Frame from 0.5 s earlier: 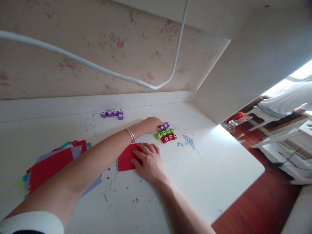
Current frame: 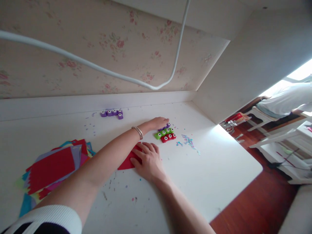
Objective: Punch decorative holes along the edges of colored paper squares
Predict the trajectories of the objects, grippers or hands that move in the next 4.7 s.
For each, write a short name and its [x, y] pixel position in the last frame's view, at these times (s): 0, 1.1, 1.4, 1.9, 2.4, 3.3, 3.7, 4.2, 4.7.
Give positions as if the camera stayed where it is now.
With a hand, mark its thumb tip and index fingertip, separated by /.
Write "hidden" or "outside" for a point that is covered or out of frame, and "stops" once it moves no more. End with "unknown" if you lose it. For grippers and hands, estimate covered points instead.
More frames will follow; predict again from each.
red paper square: [128, 160] [128, 160] [128, 160] [128, 160] [128, 160] [134, 150] [132, 154] [125, 161] [129, 163]
purple craft punch: [120, 116] [120, 116] [120, 116] [120, 116] [120, 116] [117, 132] [112, 159] [110, 157] [113, 159]
left hand: [170, 120]/[167, 125] [161, 126]/[160, 129] [169, 143]/[169, 127] [172, 141]/[170, 127] [171, 138]/[168, 124] [118, 135]/[118, 132] [110, 163]/[112, 158] [107, 162]/[109, 154] [110, 164]/[113, 156]
right hand: [133, 158]/[131, 151] [132, 159]/[131, 151] [133, 158]/[132, 153] [134, 158]/[135, 157] [133, 159]/[132, 153] [139, 156]/[141, 140] [139, 157]/[140, 140] [137, 150]/[137, 148] [136, 151]/[137, 147]

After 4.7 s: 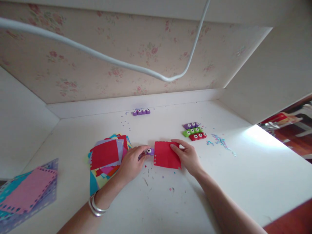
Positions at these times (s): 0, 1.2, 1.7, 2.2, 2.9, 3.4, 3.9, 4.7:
left hand: [148, 155]/[150, 148] [149, 157]/[151, 150] [149, 156]/[151, 149] [152, 159]/[152, 151] [152, 157]/[154, 152] [152, 157]/[154, 152] [152, 156]/[154, 153] [154, 151]/[156, 154]
right hand: [172, 144]/[170, 142] [171, 145]/[169, 141] [170, 147]/[168, 143] [170, 147]/[168, 143] [165, 158]/[161, 150] [165, 158]/[160, 151] stops

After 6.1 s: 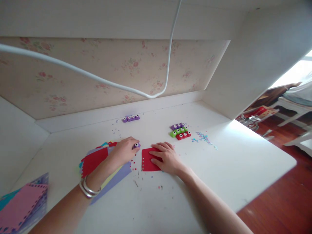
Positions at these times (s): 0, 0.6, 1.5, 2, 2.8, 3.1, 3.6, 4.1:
red paper square: [153, 159] [153, 159] [153, 159] [155, 158] [158, 157] [158, 157] [157, 159] [154, 161]
purple craft punch: [136, 146] [170, 130] stops
purple craft punch: [125, 120] [125, 120] [126, 120] [131, 137] [141, 154] [142, 156] [144, 157] [145, 156]
left hand: [139, 147]/[141, 145] [171, 130]/[173, 127] [125, 123]/[128, 118] [132, 140]/[132, 136] [140, 158]/[141, 151] [141, 159]/[143, 152] [142, 160]/[145, 152] [141, 158]/[144, 153]
right hand: [153, 160]/[149, 153] [153, 158]/[150, 152] [153, 160]/[154, 143] [159, 149]/[157, 148] [160, 147]/[159, 145] [159, 147]/[158, 145] [158, 149]/[157, 147] [154, 158]/[150, 152]

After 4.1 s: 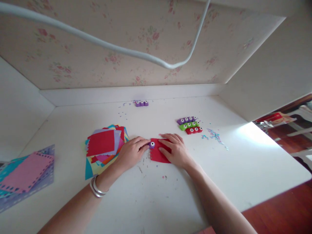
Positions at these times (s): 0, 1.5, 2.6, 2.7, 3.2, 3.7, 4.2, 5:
purple craft punch: [152, 145] [152, 144] [152, 144] [151, 143] [143, 144] [151, 128] [176, 116] [183, 114]
left hand: [148, 146]/[151, 142] [151, 143]/[154, 143] [150, 144]/[151, 145] [151, 144]/[152, 146] [144, 138]/[144, 143] [152, 128]/[153, 128] [177, 117]/[178, 116] [181, 114]/[181, 116]

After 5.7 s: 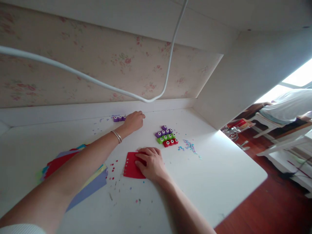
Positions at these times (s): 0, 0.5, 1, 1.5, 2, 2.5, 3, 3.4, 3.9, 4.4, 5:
red paper square: [135, 165] [135, 165] [140, 166] [140, 169] [140, 170] [137, 172] stops
purple craft punch: [116, 119] [120, 132] [125, 148] [122, 160] [125, 163] [125, 164] [126, 164] [125, 164] [125, 164] [127, 161] [114, 158]
left hand: [141, 119]/[144, 119] [125, 120]/[127, 122] [128, 149]/[126, 148] [122, 163]/[125, 156] [124, 167]/[126, 159] [123, 168]/[127, 158] [123, 166]/[127, 160] [122, 166]/[127, 161] [126, 161]/[129, 161] [128, 163]/[127, 162] [116, 155]/[117, 157]
right hand: [137, 161]/[134, 155] [137, 162]/[139, 148] [143, 156]/[140, 156] [141, 157]/[139, 156] [141, 158]/[139, 157] [140, 162]/[135, 155] [137, 166]/[133, 161] stops

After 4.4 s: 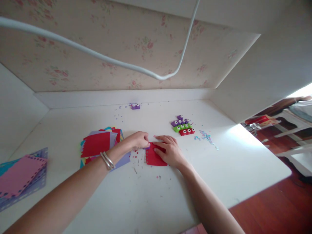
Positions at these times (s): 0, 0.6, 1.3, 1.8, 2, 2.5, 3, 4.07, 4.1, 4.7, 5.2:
purple craft punch: [147, 144] [137, 140] [161, 120] [175, 116] [177, 117] stops
purple craft punch: [134, 107] [134, 107] [134, 107] [134, 107] [134, 107] [134, 107] [133, 108] [139, 145] stops
left hand: [148, 146]/[147, 145] [138, 138]/[139, 140] [163, 122]/[164, 121] [174, 116]/[177, 116] [177, 116]/[179, 116] [176, 114]/[178, 113] [131, 111]/[137, 106] [137, 147]/[143, 141] [136, 147]/[143, 141] [139, 147]/[143, 142] [139, 149]/[142, 143]
right hand: [156, 149]/[152, 145] [156, 150]/[153, 145] [156, 148]/[153, 143] [156, 147]/[153, 142] [156, 147]/[153, 142] [156, 147]/[154, 142] [156, 148]/[155, 137] [158, 145]/[156, 144] [159, 144]/[156, 145] stops

